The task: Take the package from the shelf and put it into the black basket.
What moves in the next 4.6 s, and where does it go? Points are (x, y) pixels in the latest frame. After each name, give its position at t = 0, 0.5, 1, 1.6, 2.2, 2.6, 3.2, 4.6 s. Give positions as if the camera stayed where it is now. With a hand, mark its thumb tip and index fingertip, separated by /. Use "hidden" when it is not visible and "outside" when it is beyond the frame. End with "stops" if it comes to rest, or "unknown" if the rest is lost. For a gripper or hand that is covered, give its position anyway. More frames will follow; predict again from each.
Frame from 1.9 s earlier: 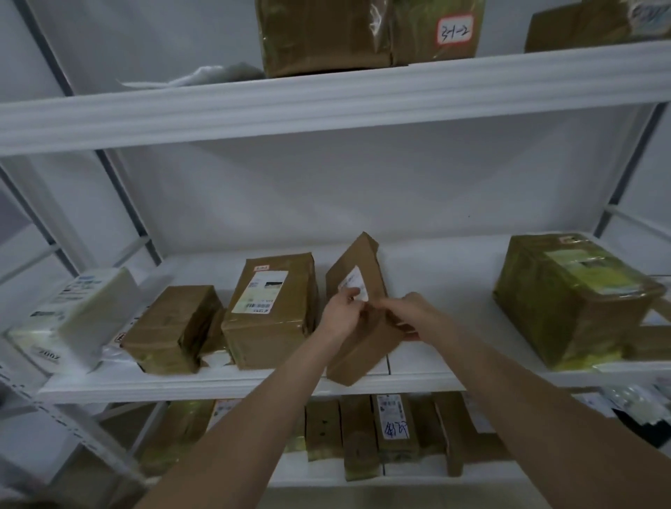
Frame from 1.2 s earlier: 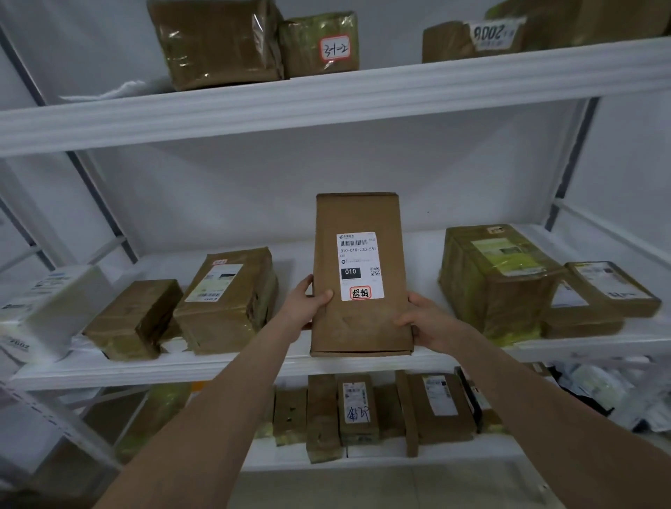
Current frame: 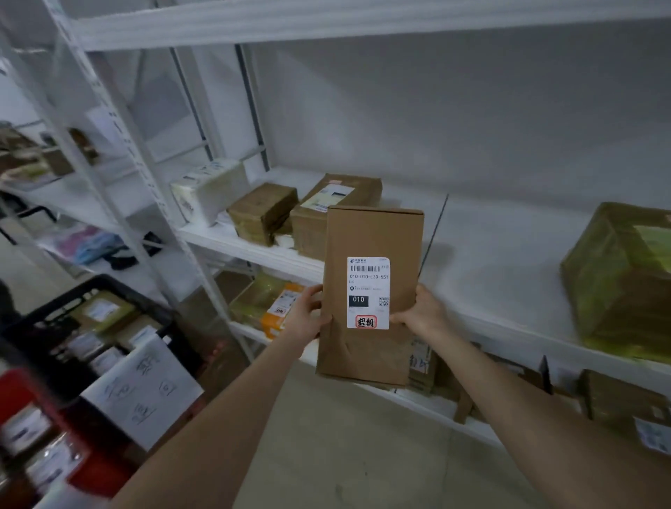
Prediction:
flat brown cardboard box: (370, 295) (197, 341) (29, 357) (33, 304) (44, 330) (43, 338) (48, 338) (2, 336)
left hand: (328, 316)/(323, 289) (206, 371)/(196, 354) (42, 394)/(34, 389) (29, 345)/(19, 344) (90, 378)/(75, 356) (92, 382)/(77, 361) (87, 385)/(80, 361) (215, 324)/(230, 289)
right hand: (382, 320)/(398, 295) (248, 356)/(263, 330) (103, 363)/(115, 352) (96, 317)/(96, 313) (99, 338)/(94, 333) (103, 368)/(94, 355) (116, 363)/(99, 352) (225, 327)/(246, 302)

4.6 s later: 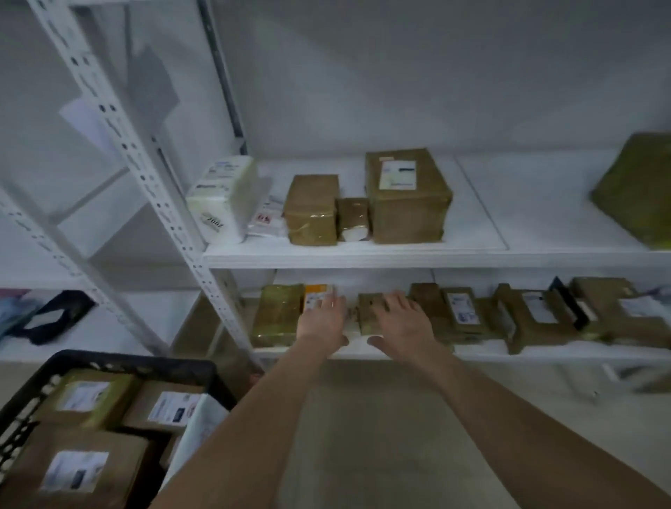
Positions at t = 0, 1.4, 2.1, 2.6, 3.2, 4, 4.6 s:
large taped brown box with white label: (407, 195) (476, 138) (594, 184) (611, 179) (573, 187) stops
small taped parcel with white label: (353, 219) (353, 219) (353, 219) (353, 219) (359, 215) (406, 216) (409, 196)
left hand: (346, 338)/(340, 296) (443, 171)/(434, 152) (573, 183)/(568, 178) (545, 200)/(521, 186) (356, 202)/(348, 185) (401, 200)/(398, 185) (413, 191)/(416, 192)
right hand: (365, 337)/(370, 303) (493, 176)/(500, 142) (602, 200)/(603, 180) (583, 188)/(578, 161) (369, 232)/(366, 208) (403, 225)/(422, 208) (439, 191)/(431, 187)

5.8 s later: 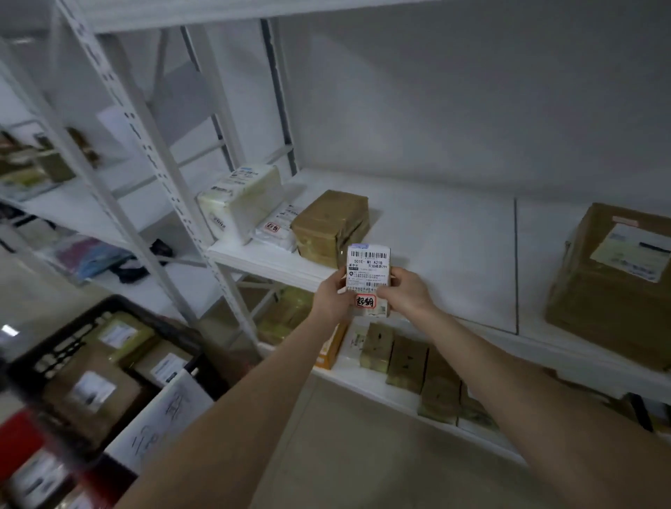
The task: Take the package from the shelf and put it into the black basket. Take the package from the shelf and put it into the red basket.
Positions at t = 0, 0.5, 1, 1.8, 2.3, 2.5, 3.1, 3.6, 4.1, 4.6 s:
small taped parcel with white label: (368, 279) (216, 371) (80, 420) (142, 365) (152, 362) (146, 358) (151, 362) (151, 362) hidden hidden
medium taped brown box: (330, 227) (330, 227) (330, 227) (330, 227) (330, 227) (330, 227) (330, 227) (330, 227) (325, 228) (355, 226)
left hand: (356, 293)/(358, 269) (207, 388)/(206, 363) (60, 441)/(62, 417) (130, 372)/(139, 367) (142, 369)/(147, 368) (138, 371)/(128, 361) (223, 340)/(231, 309) (309, 340)/(320, 301) (304, 225)/(294, 206) (335, 212)/(335, 214)
right hand: (377, 290)/(376, 274) (230, 377)/(226, 362) (93, 422)/(86, 414) (146, 364)/(149, 358) (149, 368)/(156, 352) (149, 364)/(154, 348) (239, 343)/(253, 316) (331, 351)/(347, 324) (326, 251)/(356, 242) (344, 223)/(357, 223)

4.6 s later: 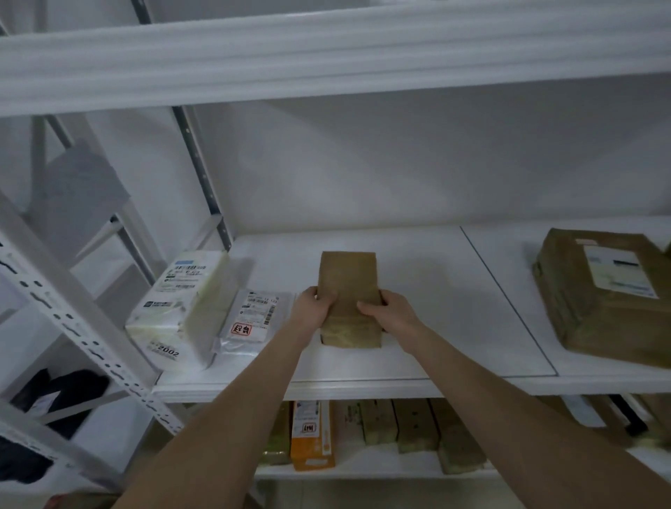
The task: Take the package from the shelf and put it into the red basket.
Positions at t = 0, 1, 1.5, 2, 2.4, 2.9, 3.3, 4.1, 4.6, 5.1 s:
medium taped brown box: (349, 298) (446, 269) (445, 261) (418, 328) (422, 311) (404, 326) (393, 310) (333, 432) outside outside
left hand: (333, 292)/(328, 293) (431, 267)/(410, 255) (451, 272)/(424, 273) (418, 298)/(409, 304) (391, 312)/(343, 282) (390, 322)/(379, 307) (380, 319)/(365, 283) (317, 452)/(273, 407) outside outside
right hand: (353, 305)/(360, 297) (495, 273)/(487, 265) (463, 298)/(481, 264) (443, 332)/(439, 273) (431, 304)/(447, 281) (414, 319)/(419, 317) (407, 317)/(406, 291) (341, 423)/(333, 374) outside outside

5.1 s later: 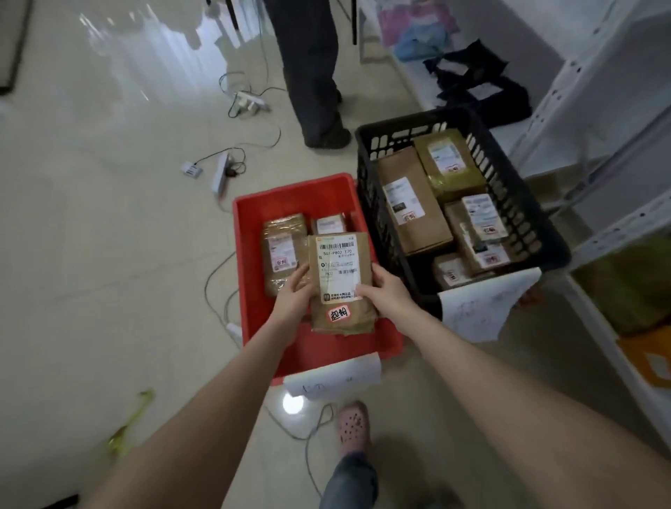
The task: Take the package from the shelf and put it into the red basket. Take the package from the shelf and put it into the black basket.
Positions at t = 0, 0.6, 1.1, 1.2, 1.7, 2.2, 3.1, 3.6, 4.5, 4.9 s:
medium taped brown box: (341, 282) (300, 325) (299, 330) (298, 328) (299, 320) stops
left hand: (320, 292)/(313, 262) (289, 324)/(285, 320) (294, 335)/(285, 324) (297, 330)/(284, 313) (332, 305)/(333, 262) (516, 340)/(547, 291) outside outside outside outside
right hand: (356, 289)/(363, 262) (310, 327)/(312, 317) (308, 333)/(320, 316) (309, 324)/(322, 303) (347, 298)/(359, 267) (539, 357)/(578, 326) unknown

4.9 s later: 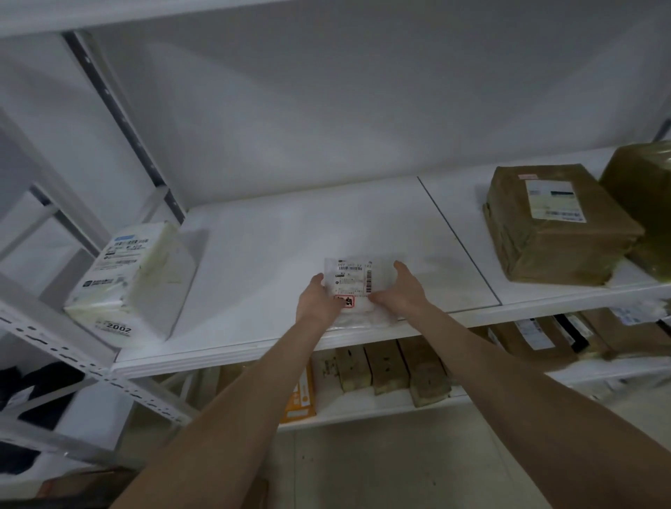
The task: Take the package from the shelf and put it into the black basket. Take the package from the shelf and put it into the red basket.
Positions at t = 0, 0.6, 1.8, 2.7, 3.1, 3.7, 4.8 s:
white plastic mailer bag: (360, 292) (357, 288) (219, 483) outside outside outside hidden
left hand: (342, 298)/(322, 276) (336, 291)/(327, 291) (195, 506)/outside outside outside outside (108, 275)/(91, 251)
right hand: (366, 295)/(394, 262) (372, 291)/(387, 277) (239, 456)/(245, 435) outside outside outside/(83, 492) (144, 292)/(177, 276)

